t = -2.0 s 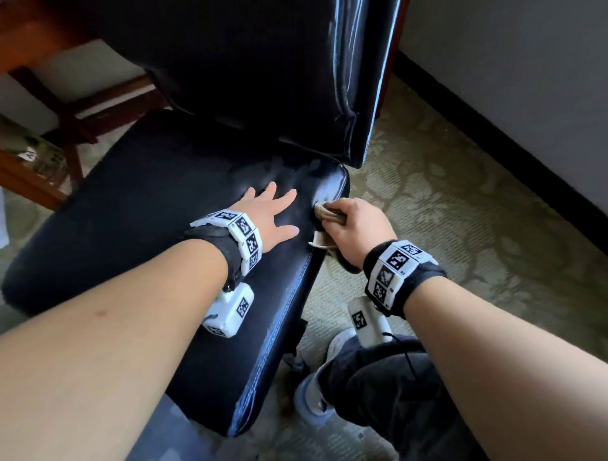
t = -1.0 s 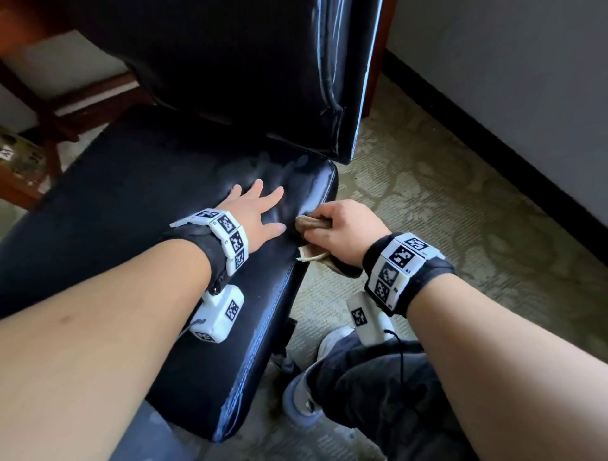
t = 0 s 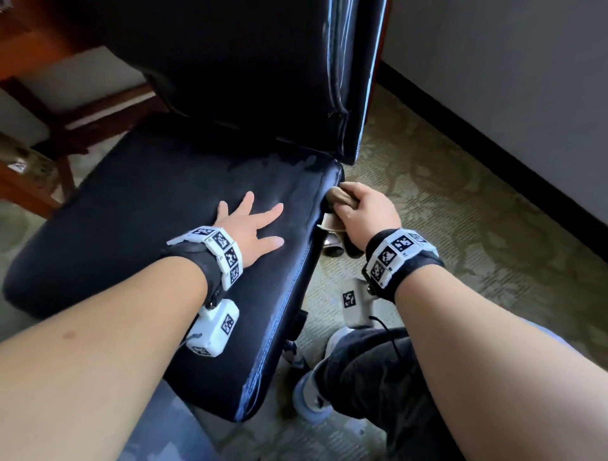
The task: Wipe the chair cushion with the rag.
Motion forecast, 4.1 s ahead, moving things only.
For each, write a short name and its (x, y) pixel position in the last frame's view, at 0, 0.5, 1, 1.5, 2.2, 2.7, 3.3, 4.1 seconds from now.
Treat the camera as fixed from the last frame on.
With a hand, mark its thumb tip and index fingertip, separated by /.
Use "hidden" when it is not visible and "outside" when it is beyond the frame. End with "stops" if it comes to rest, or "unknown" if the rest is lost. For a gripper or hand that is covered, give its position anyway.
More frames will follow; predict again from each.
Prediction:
beige rag: (338, 210) (332, 213) (320, 265) (317, 271) (334, 216) (315, 249) (356, 206) (328, 278)
left hand: (280, 240)/(282, 206) (282, 235)/(283, 204) (287, 231)/(287, 199) (289, 230)/(289, 199) (292, 228)/(291, 197) (277, 230)/(285, 197) (284, 238)/(278, 180) (277, 255)/(283, 213)
right hand: (339, 205)/(335, 189) (332, 206)/(326, 202) (314, 262)/(305, 256) (310, 271)/(300, 259) (336, 216)/(331, 214) (316, 247)/(303, 239) (356, 198)/(351, 188) (329, 272)/(322, 265)

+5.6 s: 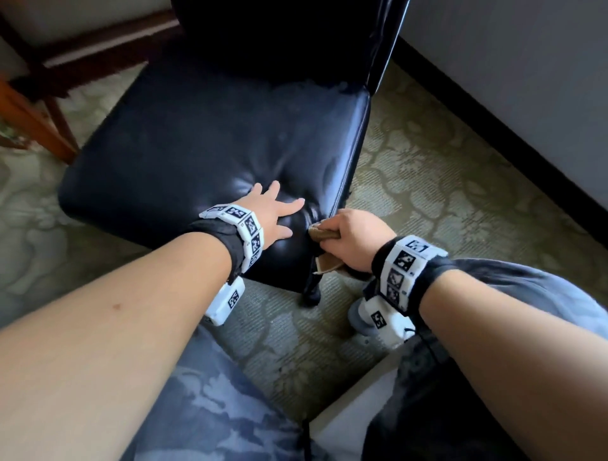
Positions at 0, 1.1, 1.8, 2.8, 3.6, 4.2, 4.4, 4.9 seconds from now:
beige rag: (324, 244) (315, 272) (301, 298) (313, 295) (325, 267) (331, 246) (316, 280) (312, 279)
left hand: (289, 228)/(303, 199) (277, 251)/(293, 220) (267, 258)/(289, 227) (240, 261)/(289, 240) stops
right hand: (327, 241)/(321, 239) (314, 274)/(307, 262) (299, 300)/(289, 286) (307, 282)/(317, 277) (329, 252)/(332, 258) (329, 234)/(338, 240) (314, 273)/(325, 277) (315, 271)/(322, 276)

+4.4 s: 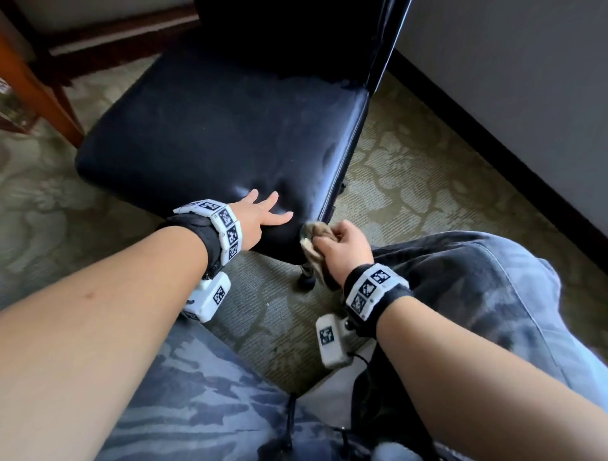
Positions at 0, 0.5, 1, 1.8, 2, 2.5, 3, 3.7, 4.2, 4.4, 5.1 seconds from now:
beige rag: (317, 246) (313, 247) (331, 220) (355, 148) (363, 168) (408, 155) (502, 87) outside (567, 17) outside outside
black leather office chair: (260, 93) (260, 93) (260, 93) (260, 93) (260, 93) (270, 98) (315, 81) (337, 75) (337, 75) (337, 75) outside
left hand: (244, 225)/(291, 212) (248, 225)/(289, 213) (260, 222)/(291, 210) (300, 171)/(294, 145) (307, 169)/(297, 139) (278, 181)/(279, 154) (311, 104)/(300, 64) outside outside outside outside
right hand: (315, 240)/(325, 243) (316, 240)/(322, 244) (335, 207)/(342, 211) (358, 142)/(360, 139) (366, 160)/(369, 157) (410, 142)/(406, 149) (507, 66)/(500, 72) outside outside outside outside

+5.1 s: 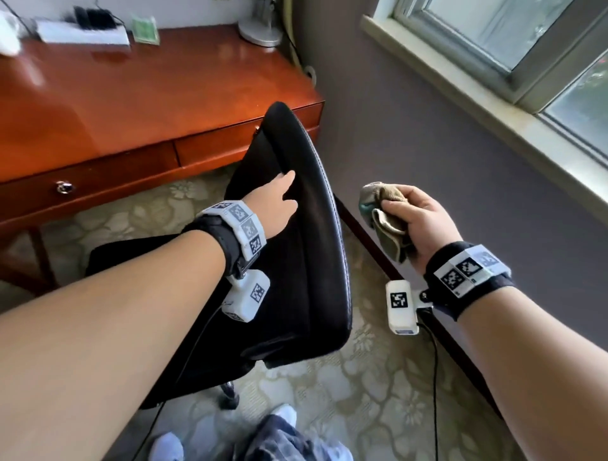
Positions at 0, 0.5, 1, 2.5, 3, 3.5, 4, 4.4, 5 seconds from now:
beige rag: (384, 216) (353, 164) (343, 186) (323, 131) (350, 220) (330, 171) (365, 244) (363, 264) (367, 265)
black leather office chair: (252, 276) (264, 259) (293, 233) (293, 233) (293, 233) (244, 236) (242, 256) stops
left hand: (292, 199)/(291, 168) (289, 200)/(281, 157) (291, 200)/(280, 159) (289, 190)/(290, 154) (283, 177)/(282, 141) (303, 221)/(280, 179) (317, 243)/(289, 190) (316, 253)/(296, 200) (311, 250)/(302, 208)
right hand: (380, 206)/(379, 194) (352, 166)/(346, 139) (338, 179)/(318, 171) (322, 126)/(306, 120) (351, 217)/(332, 211) (331, 163)/(311, 155) (365, 239)/(346, 225) (371, 263)/(351, 244) (374, 265)/(356, 247)

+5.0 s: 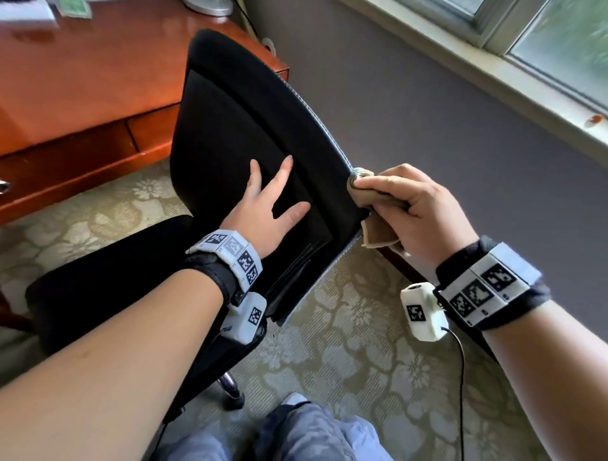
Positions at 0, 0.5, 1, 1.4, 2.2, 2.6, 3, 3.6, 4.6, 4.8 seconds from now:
beige rag: (373, 205) (369, 198) (368, 303) (366, 316) (365, 311) (386, 278) (381, 288) (349, 316) (347, 311) (319, 335)
black leather office chair: (223, 233) (223, 233) (253, 345) (263, 443) stops
left hand: (306, 203)/(289, 157) (301, 224)/(302, 190) (294, 281)/(309, 261) (284, 293)/(298, 267) (284, 294)/(297, 269) (283, 295)/(296, 270) (283, 297)/(297, 274) (283, 293)/(300, 284) (281, 296)/(293, 275) (281, 297)/(290, 269)
right hand: (380, 205)/(359, 186) (375, 198)/(359, 177) (377, 303)/(366, 285) (379, 318)/(362, 303) (379, 306)/(358, 296) (395, 271)/(383, 253) (390, 284)/(373, 270) (359, 318)/(343, 300) (357, 309)/(342, 297) (326, 333)/(306, 325)

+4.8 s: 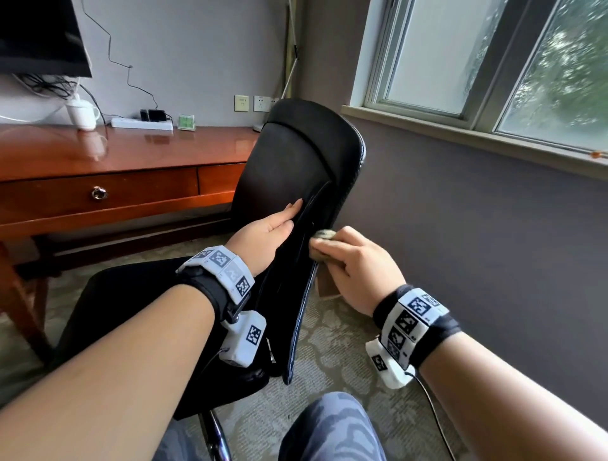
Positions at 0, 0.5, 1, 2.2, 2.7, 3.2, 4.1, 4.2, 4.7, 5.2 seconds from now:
beige rag: (324, 259) (340, 216) (357, 182) (325, 254) (317, 263) (321, 269) (311, 294) (313, 284) (311, 296) (313, 264)
black leather office chair: (247, 282) (247, 282) (247, 282) (254, 276) (260, 269) (260, 256) stops
left hand: (290, 222)/(300, 200) (288, 220)/(301, 202) (289, 220)/(303, 203) (284, 236)/(291, 216) (284, 238)/(292, 218) (286, 233)/(296, 214) (285, 238)/(294, 219) stops
right hand: (331, 259)/(311, 244) (347, 217)/(332, 197) (364, 179)/(346, 162) (332, 253)/(324, 235) (326, 265)/(318, 245) (327, 268)/(321, 253) (315, 292)/(302, 282) (321, 281)/(307, 271) (316, 293)/(303, 282) (321, 261)/(311, 246)

